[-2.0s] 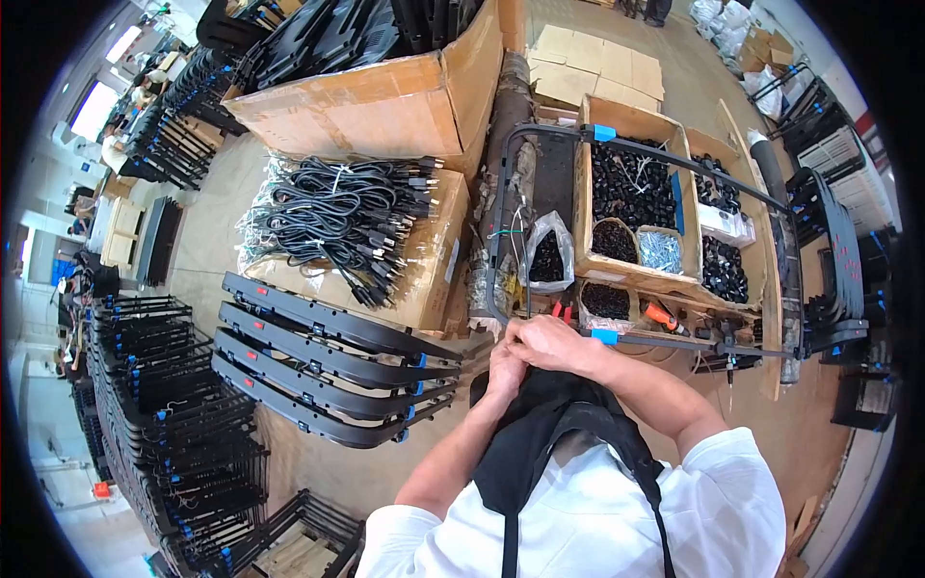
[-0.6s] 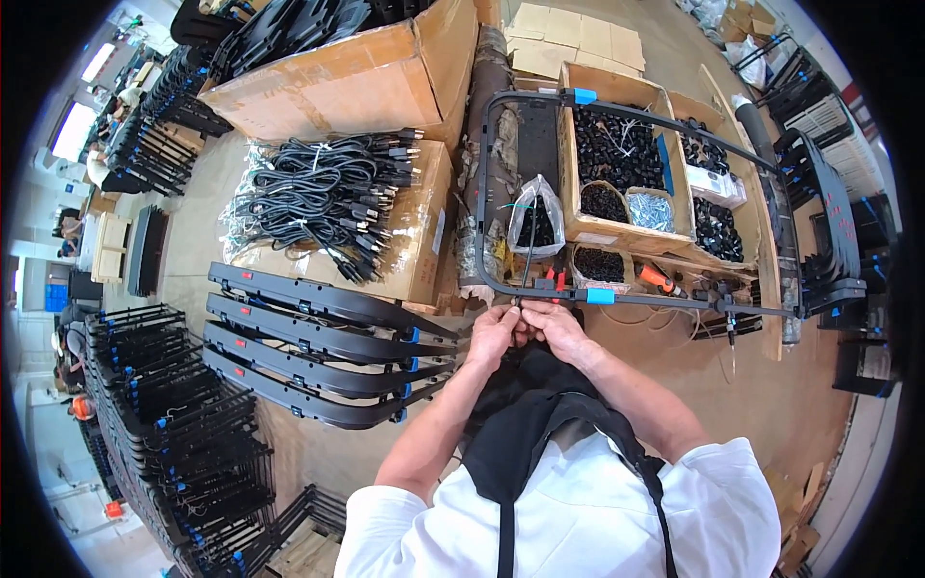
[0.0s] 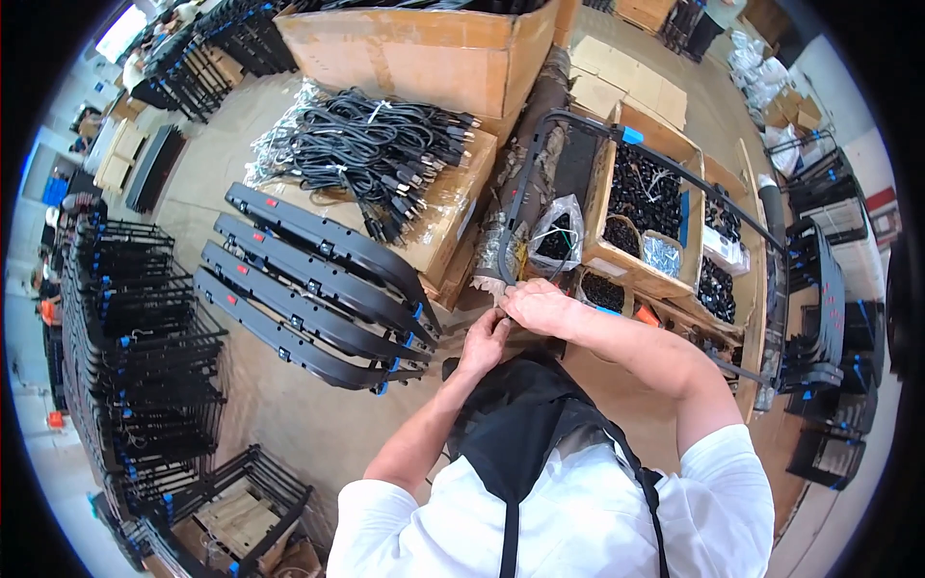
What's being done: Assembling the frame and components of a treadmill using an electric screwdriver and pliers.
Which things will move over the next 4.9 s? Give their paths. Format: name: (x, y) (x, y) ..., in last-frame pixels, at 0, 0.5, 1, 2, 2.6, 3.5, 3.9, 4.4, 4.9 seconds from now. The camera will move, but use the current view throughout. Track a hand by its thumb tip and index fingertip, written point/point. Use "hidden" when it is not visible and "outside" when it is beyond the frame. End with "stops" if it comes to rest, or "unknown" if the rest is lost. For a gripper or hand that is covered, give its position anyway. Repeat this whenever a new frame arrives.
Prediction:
red-handled pliers: hidden hidden hidden (549, 296) (541, 350) (536, 348) (533, 349) (524, 339) (529, 331)
black power cord: (502, 311) (509, 314) (508, 317) (525, 323) (528, 322) (526, 314) (532, 310) (529, 299) (528, 300)
left hand: (506, 322)/(508, 320) (511, 322)/(512, 318) (507, 321)/(509, 320) (516, 331)/(519, 336) (516, 324)/(519, 328) (514, 313)/(522, 316) (518, 265)/(507, 267) (545, 274)/(531, 270) (545, 272)/(527, 272)
right hand: (518, 312)/(515, 306) (527, 315)/(522, 305) (517, 318)/(517, 313) (542, 299)/(547, 301) (548, 372)/(554, 343) (536, 381)/(553, 328) (527, 380)/(542, 333) (517, 356)/(535, 325) (514, 360)/(532, 321)

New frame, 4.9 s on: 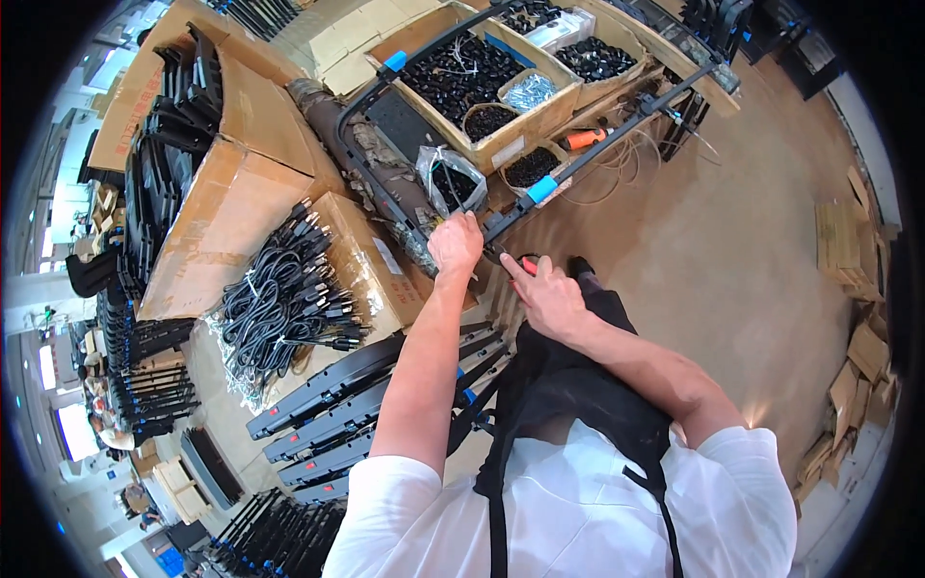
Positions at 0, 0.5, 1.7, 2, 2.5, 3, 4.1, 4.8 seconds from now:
red-handled pliers: (515, 264) (515, 274) (519, 209) stops
black vented plastic motor cover: hidden hidden hidden hidden (126, 210) (126, 196) (319, 25) (387, 160)
black power cord: (484, 249) (488, 244) (499, 221) (499, 221) hidden hidden hidden hidden
left hand: (473, 214)/(465, 229) (467, 211)/(460, 226) (491, 208)/(485, 225) (466, 213)/(458, 222) (154, 261)/(152, 272) (154, 207)/(150, 228) (447, 52)/(410, 56) (453, 180)/(451, 182)
right hand: (531, 293)/(506, 256) (530, 306)/(508, 252) (537, 216)/(527, 209) (524, 230)/(536, 241) (614, 217)/(616, 221) (620, 222)/(623, 230) outside/(343, 8) (424, 178)/(412, 173)

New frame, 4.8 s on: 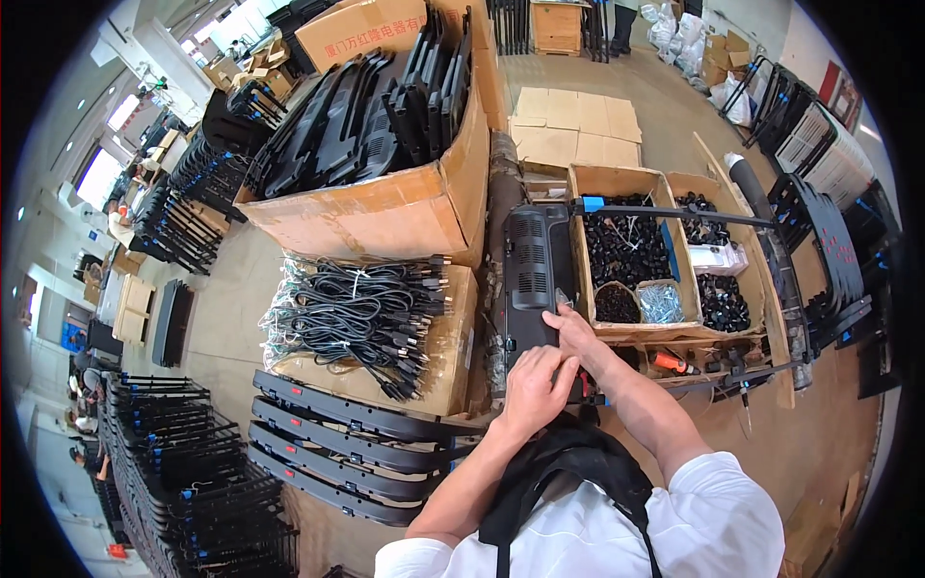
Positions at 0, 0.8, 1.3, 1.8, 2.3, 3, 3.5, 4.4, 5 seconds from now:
orange power screwdriver: (671, 363) (671, 363) (671, 363) (668, 366) (681, 367) (723, 426) (736, 364) (668, 348) (612, 276)
handful of small black screws: hidden hidden hidden (597, 373) (599, 370) (614, 361) (617, 351) (588, 376) hidden
left hand: (573, 361)/(569, 360) (627, 357)/(627, 355) (601, 385)/(617, 375) (604, 370)/(601, 375) (607, 358)/(606, 365) (621, 349)/(626, 355) (624, 327)/(630, 334) (573, 349)/(586, 350) (494, 333)/(497, 327)
right hand: (543, 315)/(536, 301) (697, 327)/(683, 321) (682, 430)/(672, 433) (646, 366)/(641, 369) (666, 360)/(661, 364) (707, 422)/(714, 412) (707, 371)/(719, 344) (646, 364)/(640, 332) (594, 290)/(593, 256)

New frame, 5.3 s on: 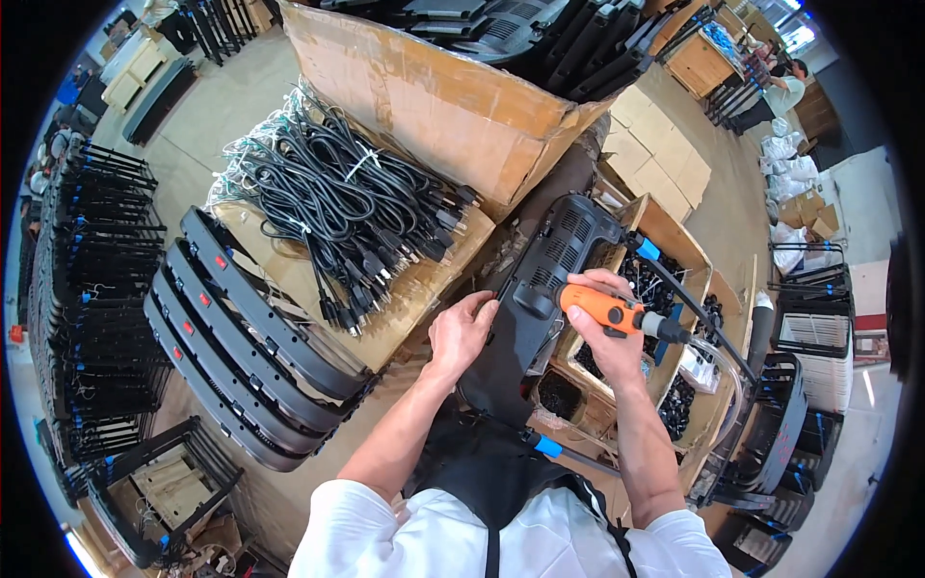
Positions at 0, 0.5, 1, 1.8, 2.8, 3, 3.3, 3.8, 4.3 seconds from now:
orange power screwdriver: (603, 309) (569, 287) (565, 284) (606, 330) (636, 440) (638, 445) (625, 457) (573, 478) (565, 494)
handful of small black screws: hidden hidden hidden (466, 389) (521, 451) (520, 452) (512, 444) (492, 444) (496, 460)
left hand: (492, 303)/(487, 296) (476, 352)/(468, 339) (482, 367)/(469, 341) (460, 367)/(473, 365) (527, 425)/(533, 427) (528, 428)/(538, 425) (516, 417)/(525, 426) (493, 414)/(507, 422) (503, 431)/(518, 439)
right hand: (572, 312)/(589, 277) (539, 294)/(549, 259) (536, 296)/(538, 269) (573, 334)/(590, 293) (618, 448)/(630, 415) (620, 453)/(632, 416) (606, 466)/(622, 430) (546, 484)/(562, 457) (538, 495)/(558, 472)

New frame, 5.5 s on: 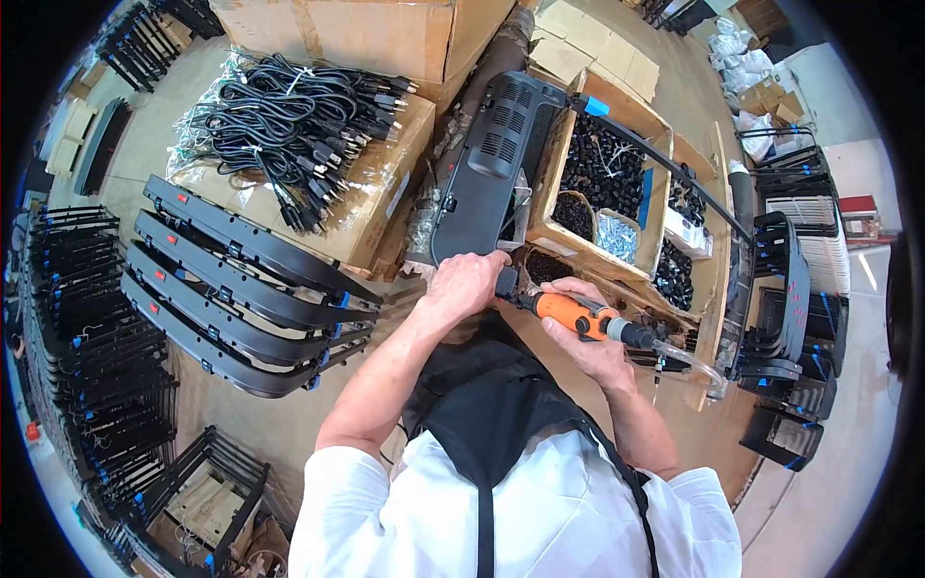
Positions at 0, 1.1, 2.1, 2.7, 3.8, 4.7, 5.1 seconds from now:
orange power screwdriver: (575, 316) (555, 324) (515, 295) (508, 286) (535, 252) (475, 215) (476, 213)
handful of small black screws: hidden (472, 325) (478, 328) hidden (464, 274) (466, 303) (454, 302)
left hand: (495, 268)/(501, 260) (468, 290)/(481, 299) (471, 302)/(489, 307) (465, 303)/(481, 308) (453, 239)/(471, 245) (465, 272)/(478, 277) (445, 276)/(462, 278)
right hand: (548, 324)/(557, 286) (527, 336)/(533, 294) (488, 307)/(486, 278) (485, 300)/(479, 267) (505, 266)/(509, 221) (453, 232)/(450, 204) (453, 233)/(450, 205)

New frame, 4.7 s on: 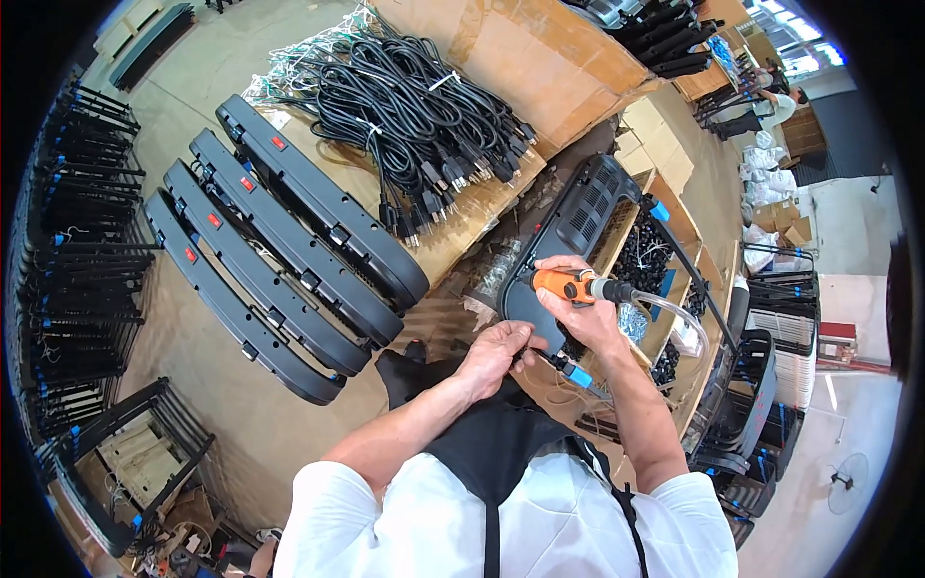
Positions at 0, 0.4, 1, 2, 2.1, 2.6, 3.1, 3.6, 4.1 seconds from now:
orange power screwdriver: (567, 286) (568, 285) (631, 305) (694, 302) (694, 299) (705, 214) (685, 193) (679, 188) (698, 193)
handful of small black screws: (517, 354) (505, 350) (526, 344) (614, 288) (615, 286) (627, 260) (624, 252) (624, 248) (623, 227)
left hand: (525, 327)/(535, 334) (505, 324)/(518, 330) (529, 316)/(543, 315) (616, 259)/(624, 272) (617, 257)/(626, 269) (634, 234)/(640, 245) (627, 232)/(635, 241) (631, 230)/(636, 236) (620, 203)/(628, 209)
right hand: (541, 294)/(546, 268) (541, 295)/(546, 269) (604, 313)/(614, 275) (679, 301)/(689, 278) (679, 298)/(689, 275) (690, 207)/(698, 193) (670, 192)/(675, 178) (664, 191)/(666, 181) (683, 191)/(687, 175)

